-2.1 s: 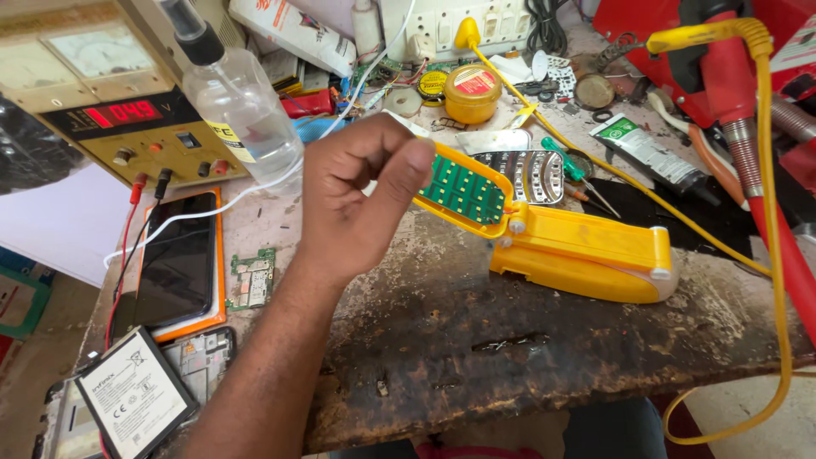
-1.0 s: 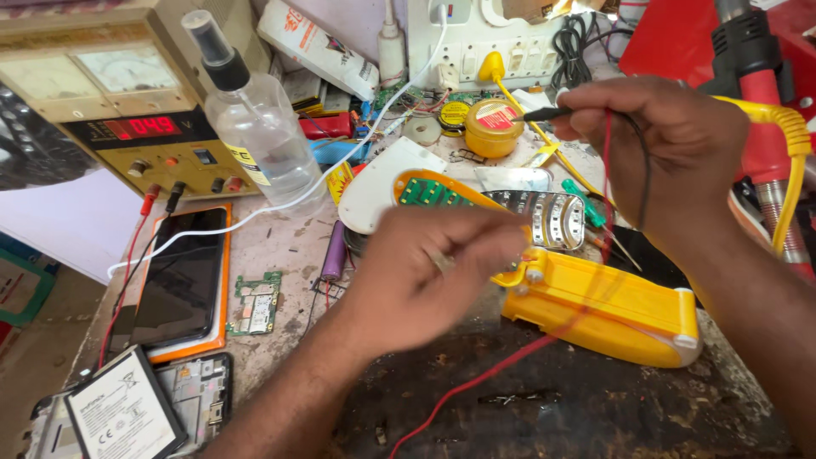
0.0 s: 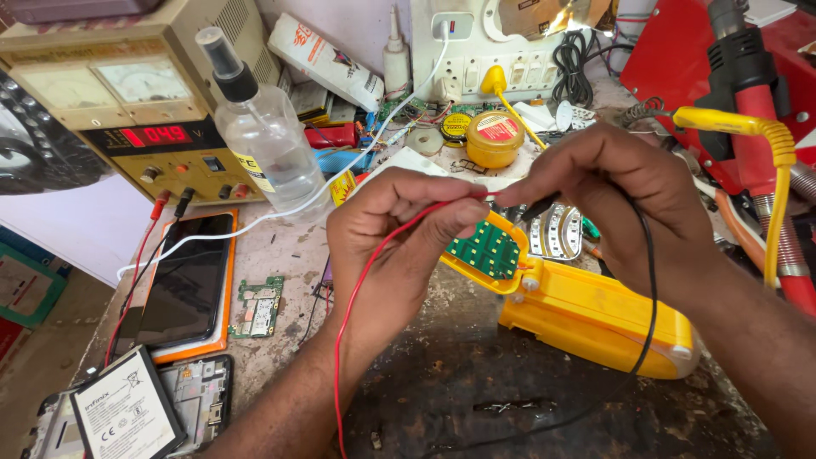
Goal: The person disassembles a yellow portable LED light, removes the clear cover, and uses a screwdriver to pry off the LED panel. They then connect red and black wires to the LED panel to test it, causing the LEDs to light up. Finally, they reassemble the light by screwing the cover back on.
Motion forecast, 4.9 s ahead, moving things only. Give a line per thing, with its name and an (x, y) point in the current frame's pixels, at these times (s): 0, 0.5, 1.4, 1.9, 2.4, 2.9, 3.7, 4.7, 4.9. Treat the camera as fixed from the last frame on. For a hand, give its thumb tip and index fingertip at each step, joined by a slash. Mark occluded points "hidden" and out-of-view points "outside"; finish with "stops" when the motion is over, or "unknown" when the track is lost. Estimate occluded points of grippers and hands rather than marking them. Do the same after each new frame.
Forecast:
yellow folding LED lamp: (564, 301) (564, 301) (564, 301) (564, 301) (573, 303) (525, 283) (509, 276) stops
red test lead wire: (349, 306) (379, 325) (457, 342) (470, 340) (472, 357) (445, 334) (416, 301) (408, 344) (411, 357)
black test lead wire: (654, 300) (589, 322) (669, 220) (642, 290) (608, 330) (584, 328) (560, 306) (587, 323) (588, 318)
left hand: (466, 208)/(462, 191) (486, 227)/(481, 200) (496, 283)/(493, 273) (511, 267)/(506, 256) (515, 282)/(510, 282) (496, 214)/(487, 225) (475, 218)/(467, 210) (486, 232)/(490, 233) (481, 230)/(476, 228)
right hand: (574, 171)/(554, 180) (510, 209)/(515, 192) (589, 177)/(568, 193) (577, 191)/(555, 186) (544, 249)/(526, 224) (544, 212)/(540, 208) (542, 175)/(530, 172) (508, 228)/(509, 214) (505, 229)/(508, 214)

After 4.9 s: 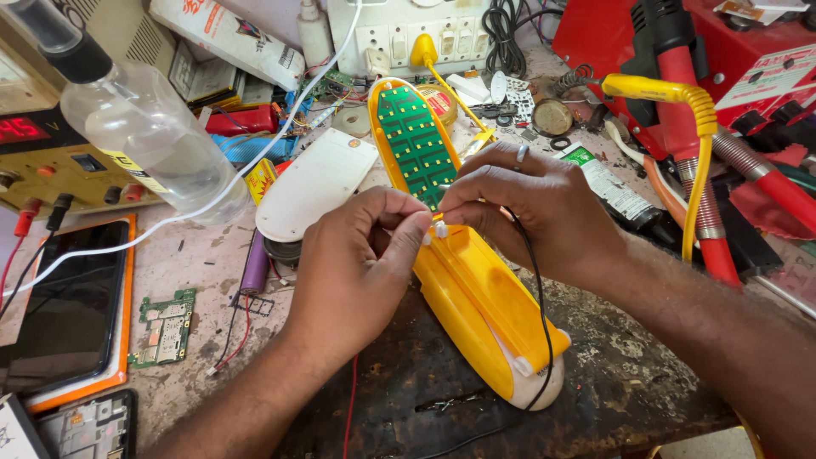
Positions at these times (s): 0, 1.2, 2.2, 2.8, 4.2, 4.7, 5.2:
red test lead wire: (353, 376) (366, 346) (376, 349) (383, 344) (392, 351) (386, 350) (383, 352)
black test lead wire: (543, 312) (535, 283) (525, 308) (516, 317) (531, 310) (548, 289) (555, 289)
left hand: (423, 222)/(417, 219) (421, 209)/(409, 213) (422, 219)/(409, 207) (424, 218)/(396, 190) (437, 213)/(400, 197) (419, 212)/(373, 157) (410, 218)/(357, 139)
right hand: (448, 219)/(450, 203) (480, 183)/(475, 162) (478, 214)/(449, 204) (480, 216)/(445, 207) (453, 209)/(468, 198) (480, 192)/(483, 175) (479, 207)/(469, 187)

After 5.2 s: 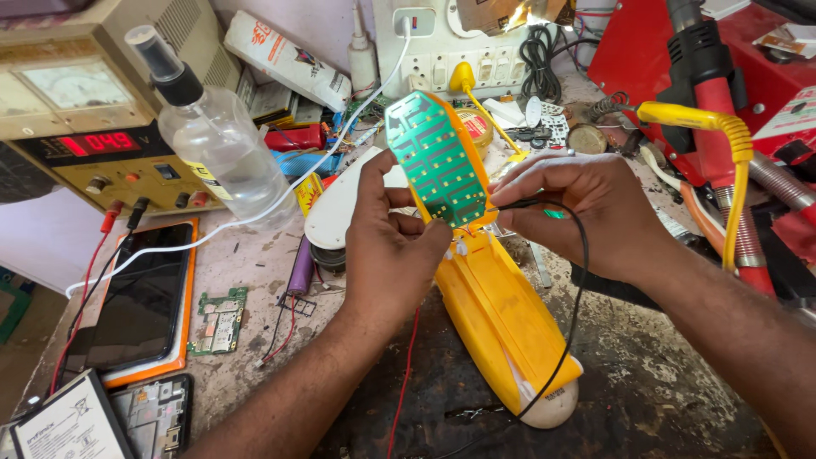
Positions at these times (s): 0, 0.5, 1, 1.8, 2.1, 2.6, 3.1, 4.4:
black test lead wire: (578, 300) (563, 298) (562, 296) (565, 297) (568, 297) (559, 296) (546, 294) (551, 297)

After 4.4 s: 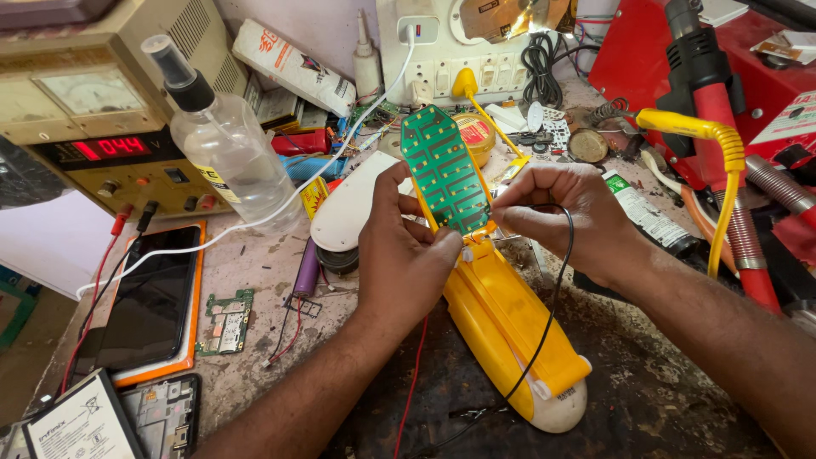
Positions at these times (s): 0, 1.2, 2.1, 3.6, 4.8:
yellow folding LED lamp: (487, 280) (487, 286) (487, 288) (512, 262) (561, 254)
red test lead wire: (418, 360) (402, 349) (315, 383) (355, 424) (355, 424)
black test lead wire: (556, 296) (568, 296) (543, 339) (584, 381) (584, 381)
left hand: (450, 234)/(410, 165) (432, 238)/(404, 167) (405, 249)/(400, 240) (514, 295)/(495, 220) (510, 318)/(476, 204)
right hand: (502, 219)/(499, 209) (520, 196)/(508, 191) (552, 283)/(524, 274) (497, 228)/(531, 133) (562, 208)/(563, 139)

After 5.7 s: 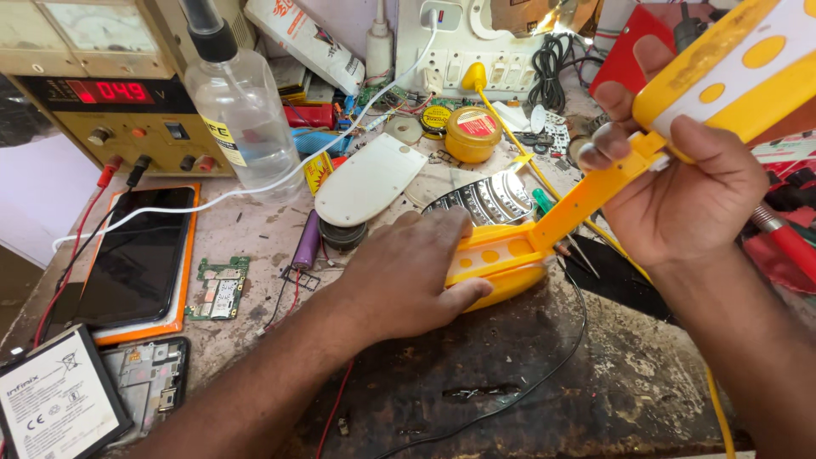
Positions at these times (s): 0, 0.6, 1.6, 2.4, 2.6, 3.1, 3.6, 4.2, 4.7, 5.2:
yellow folding LED lamp: (567, 214) (547, 222) (483, 236) (483, 230) (480, 230) (489, 229) (485, 230) (494, 232) (482, 235) (479, 240)
green-handled screwdriver: (556, 219) (556, 219) (556, 219) (575, 210) (586, 137) (608, 159) (572, 180) (602, 168) (577, 162) hidden
left hand: (480, 294)/(457, 237) (487, 366)/(465, 229) (500, 249)/(514, 206) (501, 230)/(514, 193) (488, 216)/(508, 192) (498, 208)/(517, 187) (495, 202)/(514, 185) (508, 201)/(519, 187) (493, 192)/(511, 175) (486, 182)/(499, 168)
right hand: (689, 129)/(651, 71) (660, 121)/(588, 60) (539, 170)/(521, 193) (546, 212)/(557, 195) (566, 164)/(587, 113) (624, 201)/(710, 164) (595, 229)/(643, 179) (610, 205)/(633, 172) (617, 184)/(613, 160) (560, 184)/(617, 145)

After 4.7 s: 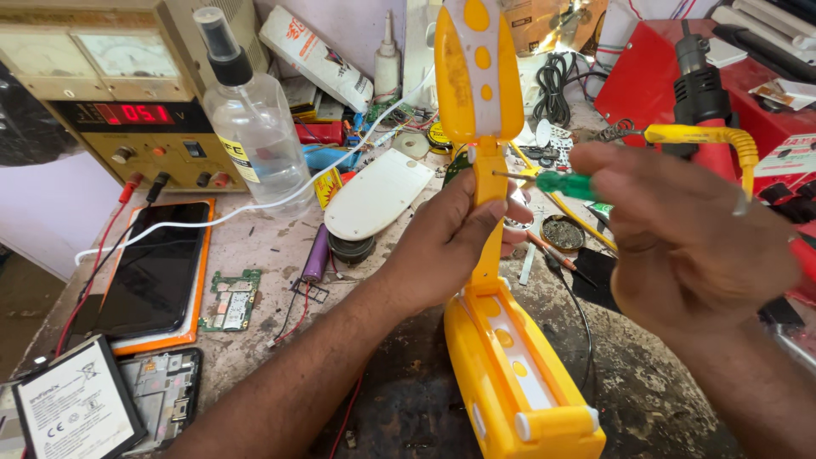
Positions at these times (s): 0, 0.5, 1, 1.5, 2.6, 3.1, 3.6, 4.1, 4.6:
green-handled screwdriver: (561, 184) (561, 172) (573, 137) (546, 112) (555, 122) (562, 119) (569, 118) (630, 109) (550, 161)
left hand: (498, 205)/(516, 189) (492, 195)/(505, 181) (505, 195)/(517, 187) (499, 183)/(510, 175) (502, 193)/(514, 187) (503, 196)/(514, 192) (508, 194)/(479, 162) (502, 193)/(505, 154) (499, 198)/(473, 113)
right hand: (621, 198)/(616, 174) (563, 198)/(619, 160) (564, 139)/(591, 104) (575, 133)/(594, 81) (579, 138)/(590, 94) (587, 124)/(607, 67) (598, 125)/(618, 61) (577, 124)/(576, 92) (506, 156)/(508, 148)

